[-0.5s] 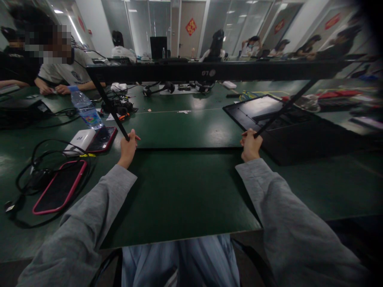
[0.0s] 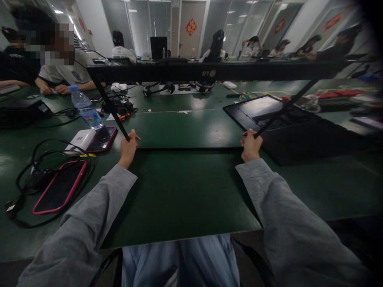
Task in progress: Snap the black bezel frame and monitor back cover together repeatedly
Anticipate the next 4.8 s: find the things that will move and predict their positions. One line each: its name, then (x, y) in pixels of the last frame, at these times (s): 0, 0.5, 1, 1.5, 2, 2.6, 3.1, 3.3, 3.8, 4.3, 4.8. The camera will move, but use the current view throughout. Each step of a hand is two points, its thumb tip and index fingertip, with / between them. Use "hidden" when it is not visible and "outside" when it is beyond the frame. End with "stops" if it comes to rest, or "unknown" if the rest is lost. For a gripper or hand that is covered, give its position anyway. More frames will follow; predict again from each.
black monitor bezel frame: (198, 108) (198, 108) (198, 107) (194, 108) (189, 113) (185, 136) stops
left hand: (133, 129)/(139, 141) (133, 129)/(138, 140) (131, 129)/(137, 140) (132, 129)/(136, 140) (134, 132)/(132, 129) (139, 141)/(138, 139) (141, 142)/(139, 139) (141, 140)/(140, 135) (142, 138)/(143, 133) (144, 138)/(146, 135) (145, 139)/(147, 137)
right hand: (251, 129)/(246, 135) (251, 130)/(246, 135) (249, 126)/(244, 135) (243, 127)/(244, 134) (237, 132)/(244, 131) (236, 141)/(235, 138) (235, 141)/(235, 138) (234, 141)/(236, 137) (235, 141)/(234, 134) (235, 142)/(232, 135) (235, 142)/(230, 137)

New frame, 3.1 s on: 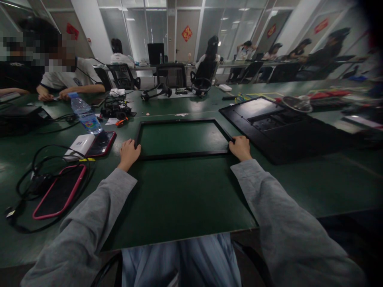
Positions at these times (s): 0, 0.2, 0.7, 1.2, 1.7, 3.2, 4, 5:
left hand: (139, 146)/(138, 142) (139, 144)/(138, 138) (140, 141)/(141, 137) (142, 142)/(144, 138) (143, 142)/(145, 140) (144, 143)/(146, 142) (149, 144)/(150, 144) (155, 148)/(152, 148)

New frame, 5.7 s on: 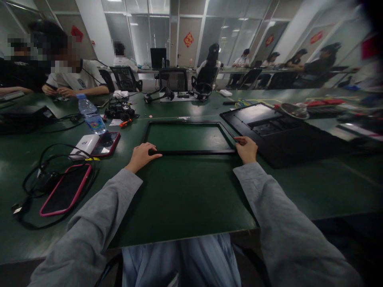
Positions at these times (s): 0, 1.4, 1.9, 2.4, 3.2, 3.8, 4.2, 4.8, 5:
black monitor bezel frame: (190, 137) (193, 101) (193, 101) (194, 122) (189, 125) (187, 134) stops
black monitor back cover: (281, 132) hidden hidden (188, 131) (187, 133) stops
left hand: (161, 155)/(156, 152) (153, 139)/(149, 141) (152, 141)/(148, 140) (154, 150)/(149, 147) (156, 154)/(151, 151) (156, 153)/(151, 155) (141, 147)/(134, 140) (139, 146)/(138, 140) (139, 147)/(139, 140)

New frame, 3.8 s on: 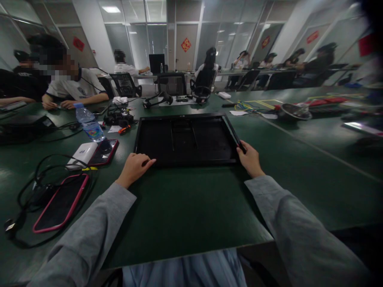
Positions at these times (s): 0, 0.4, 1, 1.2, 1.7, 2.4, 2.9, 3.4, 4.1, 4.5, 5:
left hand: (154, 161)/(150, 162) (139, 154)/(132, 147) (137, 154)/(137, 147) (137, 154)/(137, 147) (137, 155)/(136, 147) (135, 155)/(135, 148) (136, 151)/(133, 148) stops
right hand: (237, 148)/(237, 140) (236, 148)/(236, 141) (235, 149)/(236, 142) (233, 148)/(236, 142) (232, 146)/(235, 140) (232, 148)/(236, 142) (232, 149)/(236, 143) (233, 148)/(236, 143) (235, 145)/(238, 139) (195, 156)/(199, 139) (218, 146)/(229, 132)

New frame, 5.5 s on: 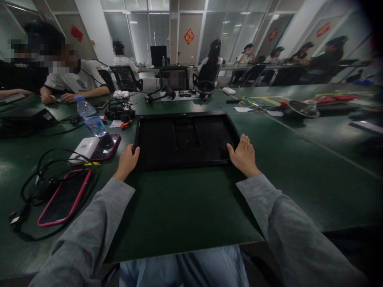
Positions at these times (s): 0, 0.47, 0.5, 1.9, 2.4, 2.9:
right hand: (227, 144)/(241, 135) (207, 132)/(217, 124) (205, 130)/(214, 122) (150, 174)/(151, 155) (198, 157)/(199, 142) (239, 149)/(242, 143)

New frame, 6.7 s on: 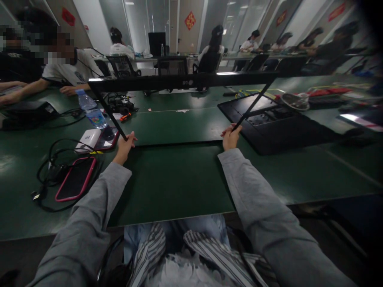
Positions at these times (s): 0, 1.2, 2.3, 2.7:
black monitor bezel frame: (182, 112) (174, 124) (178, 138) (176, 138)
left hand: (134, 132)/(136, 141) (134, 135)/(134, 137) (128, 149)/(130, 155) (128, 150)/(131, 154)
right hand: (231, 123)/(231, 123) (219, 133)/(220, 129) (229, 146)/(228, 139) (229, 146)/(229, 140)

